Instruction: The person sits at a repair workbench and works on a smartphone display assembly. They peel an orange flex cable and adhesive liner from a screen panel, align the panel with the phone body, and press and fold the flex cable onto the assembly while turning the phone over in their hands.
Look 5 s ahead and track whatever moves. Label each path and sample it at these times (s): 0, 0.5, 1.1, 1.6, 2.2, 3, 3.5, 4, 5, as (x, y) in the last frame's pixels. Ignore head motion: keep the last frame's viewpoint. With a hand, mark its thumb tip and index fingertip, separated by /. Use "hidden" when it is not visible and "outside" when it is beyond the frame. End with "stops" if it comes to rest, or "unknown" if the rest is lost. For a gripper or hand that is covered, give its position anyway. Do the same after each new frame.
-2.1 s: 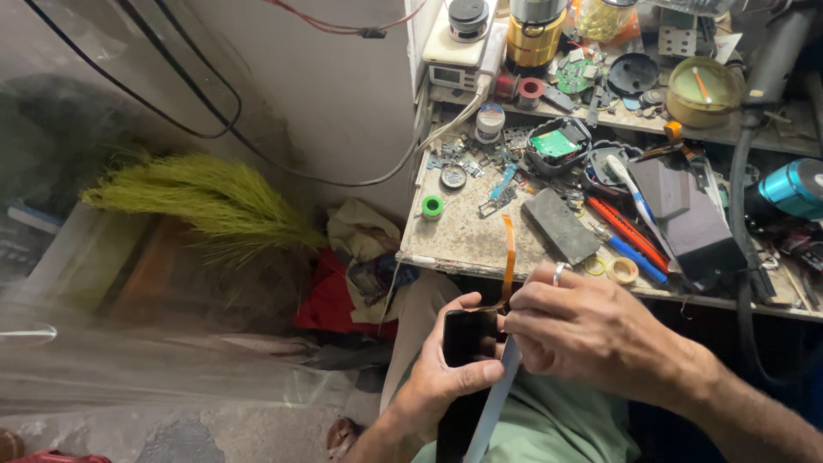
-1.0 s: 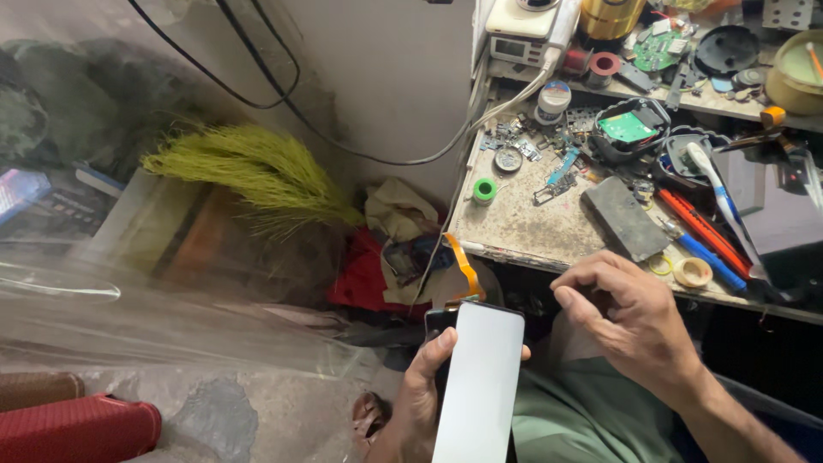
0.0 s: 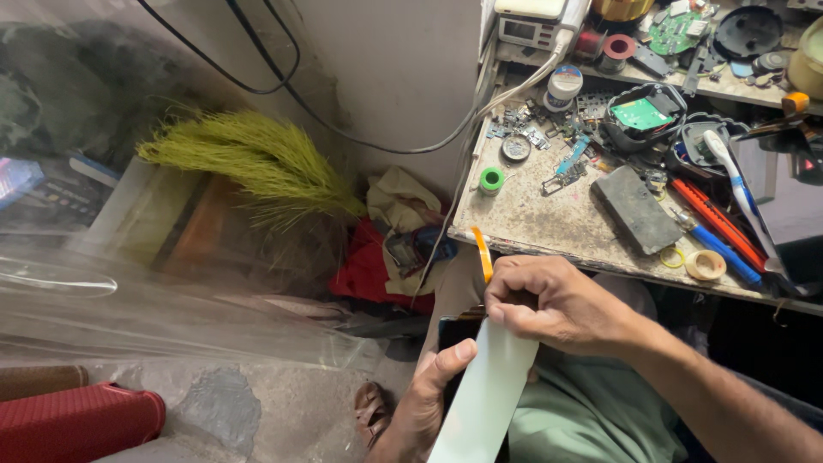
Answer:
black screen panel with orange flex cable: (454, 373) (458, 376) (427, 366) (421, 365) (428, 355) (452, 344) (467, 338) (491, 339) (508, 348)
white backlight panel with silver metal back: (486, 392) (488, 399) (464, 392) (461, 387) (468, 353) (511, 354) (523, 343) (497, 338) (512, 350)
left hand: (467, 345)/(511, 349) (472, 356)/(501, 342) (438, 334)/(493, 338) (429, 329)/(484, 329) (423, 322)/(461, 287) (416, 336)/(439, 259) (395, 317)/(437, 260) (418, 354)/(434, 257) (447, 384)/(439, 257)
right hand: (495, 314)/(502, 313) (499, 325)/(500, 320) (564, 286)/(554, 308) (538, 337)/(525, 352) (526, 359)/(503, 364) (571, 355)/(501, 353) (538, 407)/(543, 342) (517, 402)/(521, 345) (520, 406)/(519, 351)

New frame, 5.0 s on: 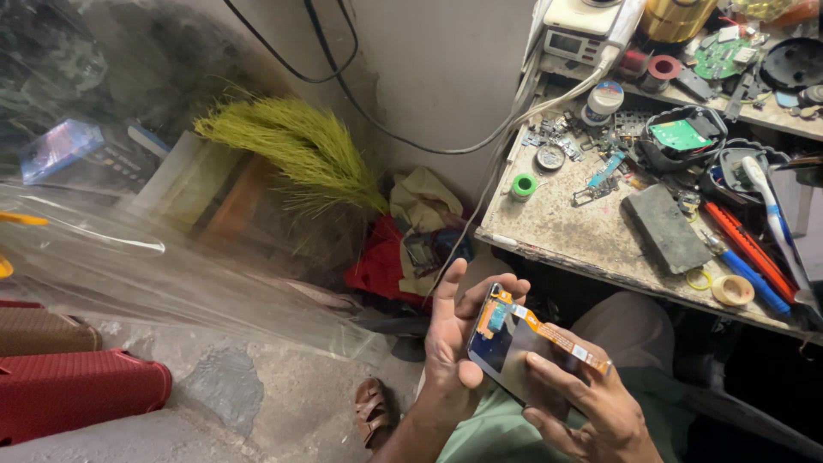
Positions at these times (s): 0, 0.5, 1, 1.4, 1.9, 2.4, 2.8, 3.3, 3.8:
black screen panel with orange flex cable: (525, 354) (531, 359) (528, 364) (527, 363) (526, 370) (527, 370) (521, 369) (504, 343) (499, 349)
white backlight panel with silver metal back: (529, 356) (534, 361) (532, 367) (531, 366) (529, 373) (531, 373) (525, 372) (507, 347) (503, 353)
left hand: (465, 380)/(463, 258) (480, 395)/(466, 263) (489, 403)/(472, 265) (487, 407)/(475, 268) (488, 422)/(478, 272) (492, 420)/(477, 275) (490, 410)/(472, 270) (448, 345)/(455, 259) (443, 367)/(454, 261)
right hand: (528, 413)/(533, 359) (549, 420)/(548, 362) (530, 415)/(525, 351) (533, 416)/(525, 353) (528, 421)/(521, 367) (527, 420)/(526, 372) (516, 416)/(517, 362) (504, 403)/(528, 327) (502, 406)/(526, 336)

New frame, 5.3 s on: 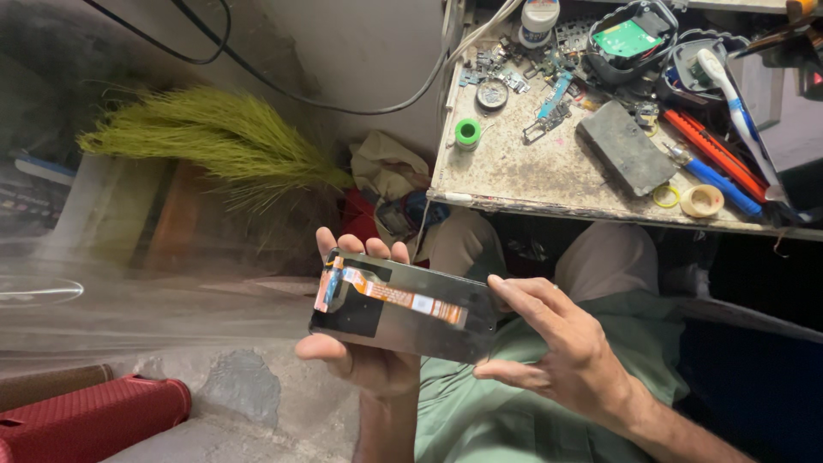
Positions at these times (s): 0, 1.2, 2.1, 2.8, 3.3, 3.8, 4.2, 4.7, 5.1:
black screen panel with orange flex cable: (401, 307) (401, 319) (401, 324) (397, 331) (396, 332) (399, 326) (405, 322) (474, 280) (500, 293)
white backlight panel with silver metal back: (405, 311) (404, 323) (404, 325) (399, 332) (399, 333) (402, 328) (407, 324) (476, 281) (503, 295)
left hand: (300, 356)/(327, 235) (295, 376)/(327, 246) (298, 387)/(328, 251) (294, 396)/(322, 259) (293, 404)/(319, 264) (291, 394)/(317, 258) (305, 387)/(329, 249) (392, 294)/(412, 271) (419, 303)/(438, 285)

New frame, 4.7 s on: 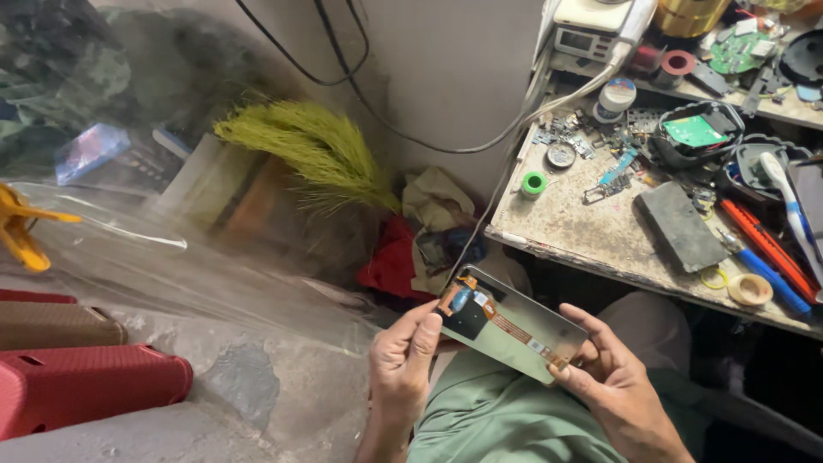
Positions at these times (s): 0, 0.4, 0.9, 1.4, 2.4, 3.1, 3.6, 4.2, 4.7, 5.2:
black screen panel with orange flex cable: (509, 324) (532, 343) (536, 351) (549, 344) (511, 362) (494, 364) (490, 367) stops
white backlight panel with silver metal back: (512, 325) (535, 345) (539, 353) (553, 346) (514, 363) (498, 364) (494, 367) stops
left hand: (434, 319)/(454, 302) (457, 333)/(477, 321) (474, 348)/(488, 332) (474, 355)/(487, 343) (432, 389)/(428, 365) (411, 387)/(408, 356) (410, 393)/(404, 343) (414, 399)/(402, 337) (411, 403)/(397, 343) (414, 409)/(402, 345)
right hand: (564, 370)/(563, 311) (591, 363)/(574, 348) (594, 368)/(575, 355) (606, 346)/(600, 334) (582, 380)/(555, 358) (564, 416)/(574, 321) (566, 419)/(568, 325) (566, 422)/(570, 321) (566, 420)/(571, 326) (566, 418)/(571, 329)

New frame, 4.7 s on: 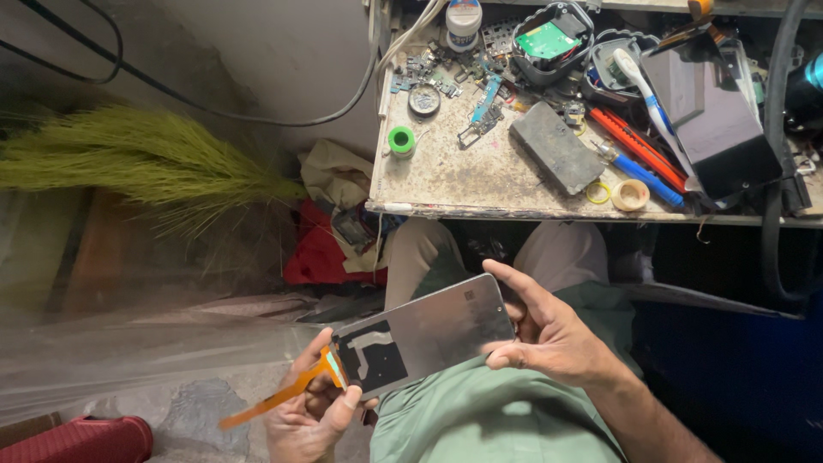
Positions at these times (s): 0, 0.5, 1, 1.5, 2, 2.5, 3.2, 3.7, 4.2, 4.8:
black screen panel with orange flex cable: (422, 336) (421, 337) (447, 322) (438, 318) (419, 338) (427, 347) (428, 348) (434, 345) (436, 355) (436, 403)
white backlight panel with silver metal back: (426, 334) (425, 335) (450, 321) (441, 319) (423, 339) (429, 347) (430, 348) (437, 345) (440, 354) (439, 403)
left hand: (353, 393)/(325, 337) (358, 398)/(330, 338) (418, 409)/(377, 309) (417, 392)/(368, 291) (387, 415)/(354, 306) (397, 421)/(372, 311) (397, 431)/(375, 320) (401, 431)/(379, 317) (400, 434)/(386, 323) outside/(366, 376)
right hand: (497, 361)/(486, 267) (498, 358)/(487, 270) (502, 321)/(481, 259) (490, 329)/(482, 255) (482, 359)/(486, 276) (478, 367)/(491, 285) (479, 364)/(492, 287) (481, 360)/(490, 283) (500, 349)/(498, 304) (509, 392)/(518, 333)

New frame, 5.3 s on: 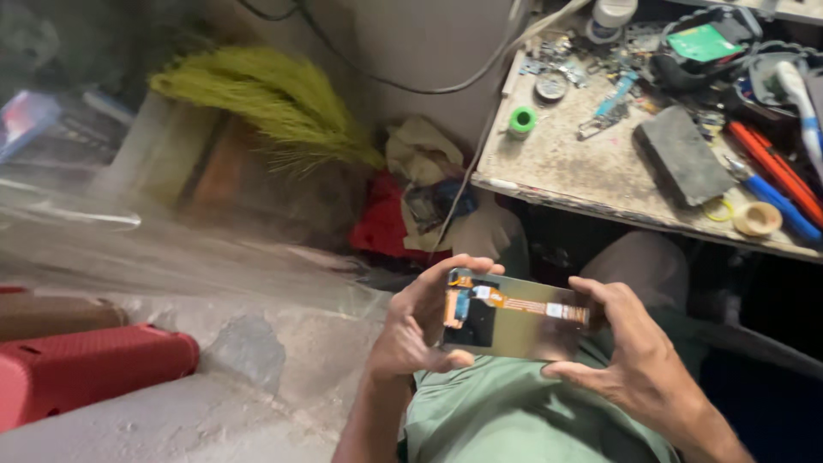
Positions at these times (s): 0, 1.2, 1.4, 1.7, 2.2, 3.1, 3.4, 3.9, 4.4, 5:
black screen panel with orange flex cable: (514, 316) (510, 309) (500, 312) (501, 313) (503, 310) (499, 308) (504, 311) (504, 313) (502, 314) (498, 319)
white backlight panel with silver metal back: (517, 319) (513, 311) (503, 313) stops
left hand: (475, 370)/(471, 257) (465, 350)/(465, 243) (462, 346)/(464, 243) (455, 347)/(467, 242) (464, 337)/(468, 237) (465, 334)/(469, 238) (465, 331)/(472, 238) (463, 330)/(475, 235) (454, 325)/(474, 235) (456, 328)/(476, 235)
right hand: (550, 372)/(575, 282) (554, 371)/(563, 286) (552, 381)/(552, 287) (548, 381)/(546, 285) (547, 383)/(546, 289) (535, 385)/(544, 292) (542, 392)/(532, 291) (543, 395)/(537, 290) (541, 401)/(538, 296) (549, 393)/(524, 305)

